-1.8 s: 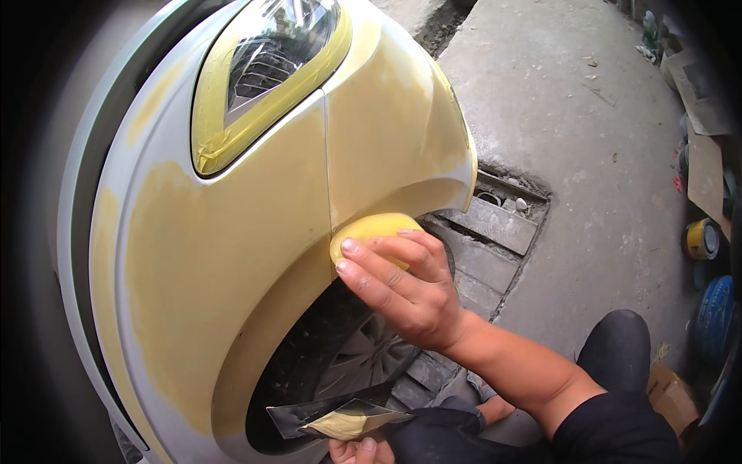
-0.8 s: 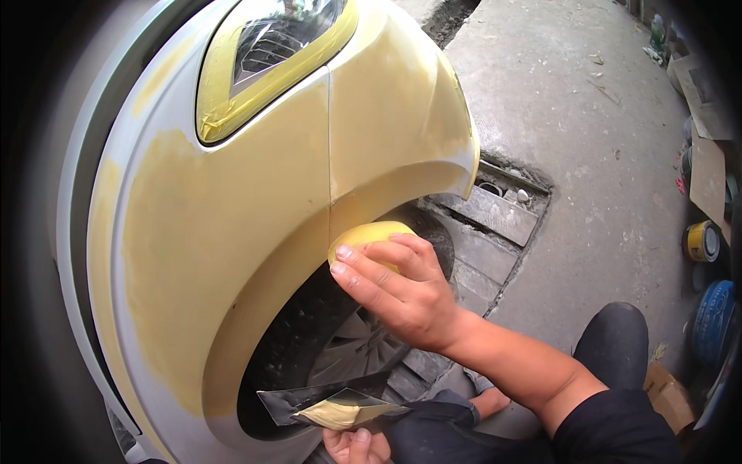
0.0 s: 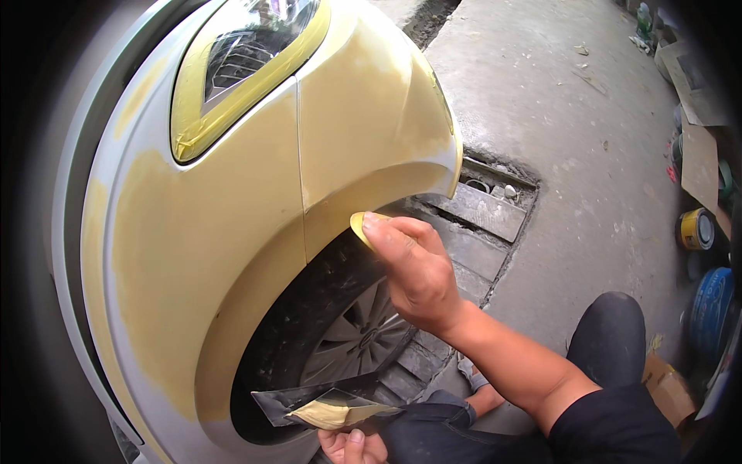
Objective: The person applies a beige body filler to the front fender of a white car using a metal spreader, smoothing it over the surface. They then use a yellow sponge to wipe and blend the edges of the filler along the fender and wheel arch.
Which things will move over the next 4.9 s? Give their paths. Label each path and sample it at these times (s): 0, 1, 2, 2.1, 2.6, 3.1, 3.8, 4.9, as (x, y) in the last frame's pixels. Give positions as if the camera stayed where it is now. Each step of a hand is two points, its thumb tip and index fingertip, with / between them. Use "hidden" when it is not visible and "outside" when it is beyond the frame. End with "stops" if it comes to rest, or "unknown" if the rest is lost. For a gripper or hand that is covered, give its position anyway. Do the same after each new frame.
yellow rubber spreader pad: (361, 226) (417, 212) (448, 201) (438, 197) (449, 195) (453, 198) (429, 256) (465, 216)
metal scraper blades with beige filler: (327, 411) (321, 410) (333, 395) (332, 395) (334, 391) (340, 388) (353, 374) (365, 370)
left hand: (357, 441)/(320, 405) (355, 441)/(316, 406) (363, 425)/(333, 394) (362, 423)/(331, 392) (363, 420)/(332, 388) (373, 419)/(343, 386) (376, 412)/(347, 374) (383, 405)/(355, 366)
right hand: (385, 256)/(364, 232) (417, 232)/(420, 196) (451, 204)/(459, 183) (441, 209)/(448, 185) (457, 193)/(464, 173) (461, 195)/(469, 174) (439, 264)/(437, 224) (471, 216)/(474, 193)

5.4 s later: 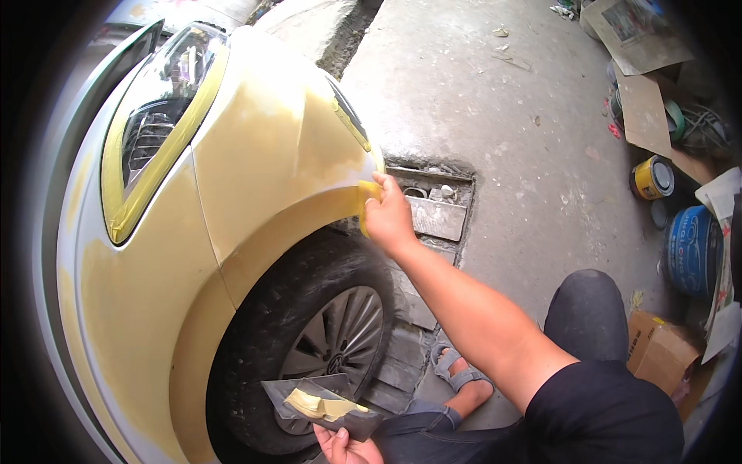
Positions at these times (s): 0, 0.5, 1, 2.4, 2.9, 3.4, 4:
yellow rubber spreader pad: (366, 204) (321, 223) (253, 255) (388, 236) (316, 255) (360, 418) (374, 189)
metal scraper blades with beige filler: (320, 404) (322, 403) (323, 414) (299, 424) (298, 429) (284, 423) (303, 424)
left hand: (346, 434)/(316, 405) (348, 434)/(319, 404) (352, 445)/(321, 414) (327, 453)/(292, 424) (326, 456)/(292, 429) (312, 450)/(280, 424) (329, 448)/(297, 422)
right hand: (371, 198)/(374, 175) (324, 225)/(326, 192) (266, 275)/(256, 230) (393, 231)/(395, 209) (320, 257)/(334, 226) (382, 410)/(345, 403) (383, 188)/(383, 168)

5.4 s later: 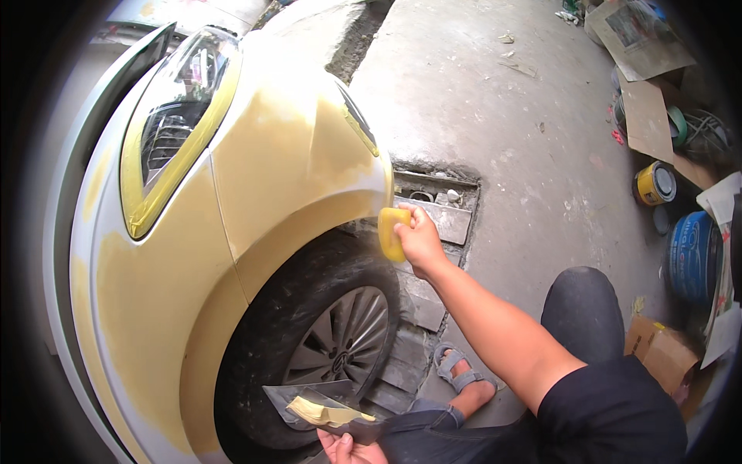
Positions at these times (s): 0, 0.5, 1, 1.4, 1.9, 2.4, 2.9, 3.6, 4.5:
yellow rubber spreader pad: (392, 233) (385, 212) (362, 220) (336, 229) (285, 251) (244, 287) (391, 409) (416, 403) (389, 230)
metal scraper blades with beige filler: (323, 411) (356, 410) (373, 446) outside outside outside (343, 411) (332, 400) (355, 433)
left hand: (350, 440)/(320, 410) (366, 442)/(353, 410) outside/(367, 451) outside outside outside (337, 448)/(341, 410) (324, 432)/(330, 395) (346, 459)/(351, 434)
right hand: (396, 227)/(398, 206) (389, 204)/(392, 191) (367, 212)/(372, 194) (338, 226)/(345, 205) (287, 264)/(294, 231) (256, 313)/(255, 269) (406, 426)/(395, 385) (421, 425)/(413, 393) (396, 226)/(405, 212)

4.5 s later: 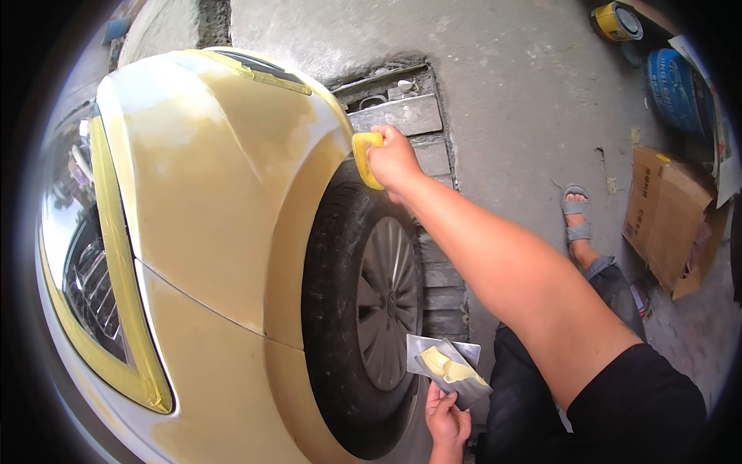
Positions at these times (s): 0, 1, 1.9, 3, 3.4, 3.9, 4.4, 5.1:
yellow rubber spreader pad: (365, 159) (309, 321) (333, 298) (518, 336) outside hidden hidden outside
metal scraper blades with beige filler: (448, 367) (455, 349) (460, 383) (471, 367) (519, 459) outside outside outside
left hand: (455, 394)/(444, 368) (464, 398)/(456, 380) (467, 396)/(460, 375) (479, 400)/(466, 368) outside/(515, 450) outside outside outside
right hand: (371, 151)/(371, 131) (342, 329)/(309, 304) (361, 308)/(333, 280) (533, 335)/(520, 301) outside unknown

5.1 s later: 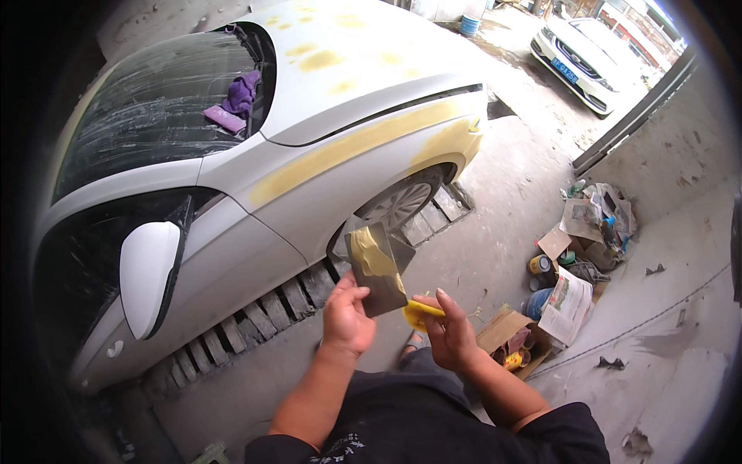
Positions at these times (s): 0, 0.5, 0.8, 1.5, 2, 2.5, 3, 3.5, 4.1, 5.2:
yellow rubber spreader pad: (422, 313) (325, 370) (298, 419) (181, 431) (145, 437) (155, 449) (152, 443) (144, 441) (147, 453) (148, 431)
metal scraper blades with beige filler: (376, 262) (303, 347) (276, 401) (186, 399) (153, 411) (150, 426) (149, 428) (143, 427) (146, 432) (151, 418)
left hand: (364, 291)/(370, 261) (279, 358)/(306, 340) (254, 403)/(279, 390) (176, 403)/(187, 395) (148, 415)/(154, 407) (146, 430)/(150, 422) (141, 425)/(150, 426) (136, 424)/(145, 427) (140, 433)/(147, 431) (145, 416)/(152, 416)
right hand: (433, 313)/(445, 285) (331, 360)/(354, 333) (302, 420)/(336, 406) (190, 437)/(188, 441) (151, 445)/(150, 454) (158, 454)/(160, 457) (153, 445)/(162, 444) (145, 441)/(153, 441) (149, 455)/(152, 461) (151, 429)/(161, 430)

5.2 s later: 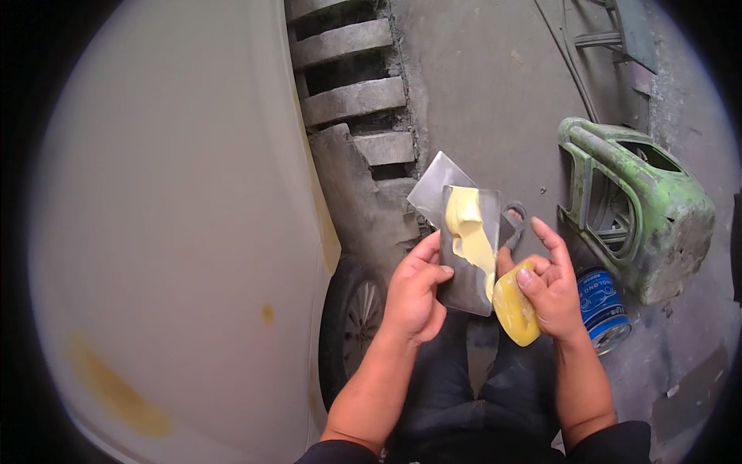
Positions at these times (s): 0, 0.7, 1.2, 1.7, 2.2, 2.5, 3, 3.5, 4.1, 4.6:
yellow rubber spreader pad: (516, 304) (501, 272) (473, 267) (455, 236) (440, 283) (432, 303) (419, 294) (402, 242) (339, 241) (331, 239)
metal scraper blades with beige filler: (464, 235) (423, 284) (407, 284) (385, 273) (391, 296) (398, 305) (393, 305) (377, 309) stops
left hand: (446, 269)/(456, 227) (420, 311)/(418, 280) (401, 308)/(398, 282) (386, 299)/(377, 272) (400, 316)/(387, 297) (410, 324)/(396, 307) (408, 325)/(392, 307) (391, 328)/(375, 318) stops
right hand: (518, 275)/(529, 223) (488, 277)/(493, 229) (465, 242)/(456, 235) (453, 229)/(448, 207) (452, 278)/(438, 278) (447, 312)/(433, 317) (436, 305)/(426, 314) (409, 244)/(395, 237) (352, 235)/(338, 236) (347, 230)/(334, 238)

